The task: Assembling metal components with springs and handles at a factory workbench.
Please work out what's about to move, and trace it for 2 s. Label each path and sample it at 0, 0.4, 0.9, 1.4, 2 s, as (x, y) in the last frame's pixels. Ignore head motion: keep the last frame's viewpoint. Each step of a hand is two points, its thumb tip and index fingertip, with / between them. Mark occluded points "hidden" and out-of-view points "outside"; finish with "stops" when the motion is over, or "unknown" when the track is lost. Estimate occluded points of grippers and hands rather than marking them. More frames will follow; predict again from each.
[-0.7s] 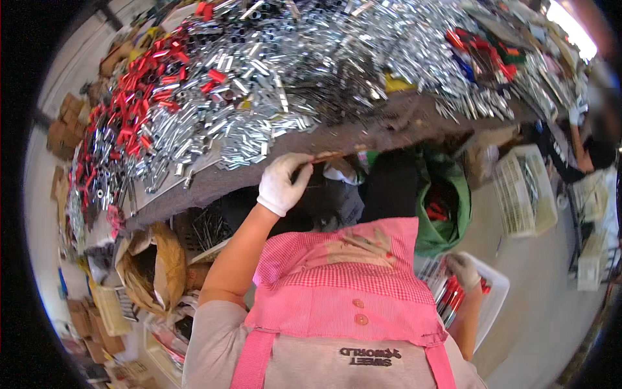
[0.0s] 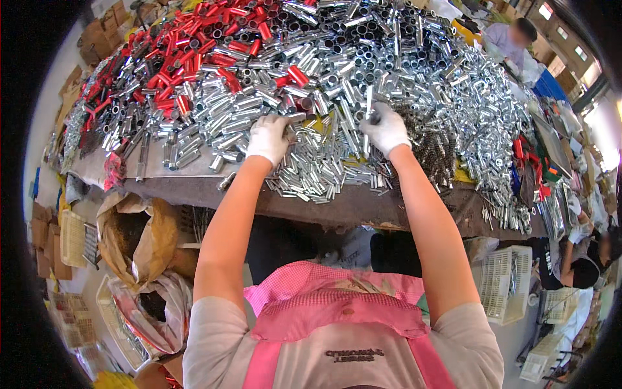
long silver metal shaft: (368, 119) (382, 158) (344, 174) (312, 176) (336, 186)
chrome socket: hidden (344, 164) (336, 173) (303, 215) (314, 202)
left hand: (293, 137)/(290, 122) (338, 174)/(345, 151) (310, 163)/(325, 158) (297, 180)/(313, 173) (330, 196)/(334, 191)
right hand: (367, 123)/(375, 111) (360, 168)/(362, 153) (371, 184)/(363, 165) (403, 78)/(403, 75) (358, 177)/(337, 170)

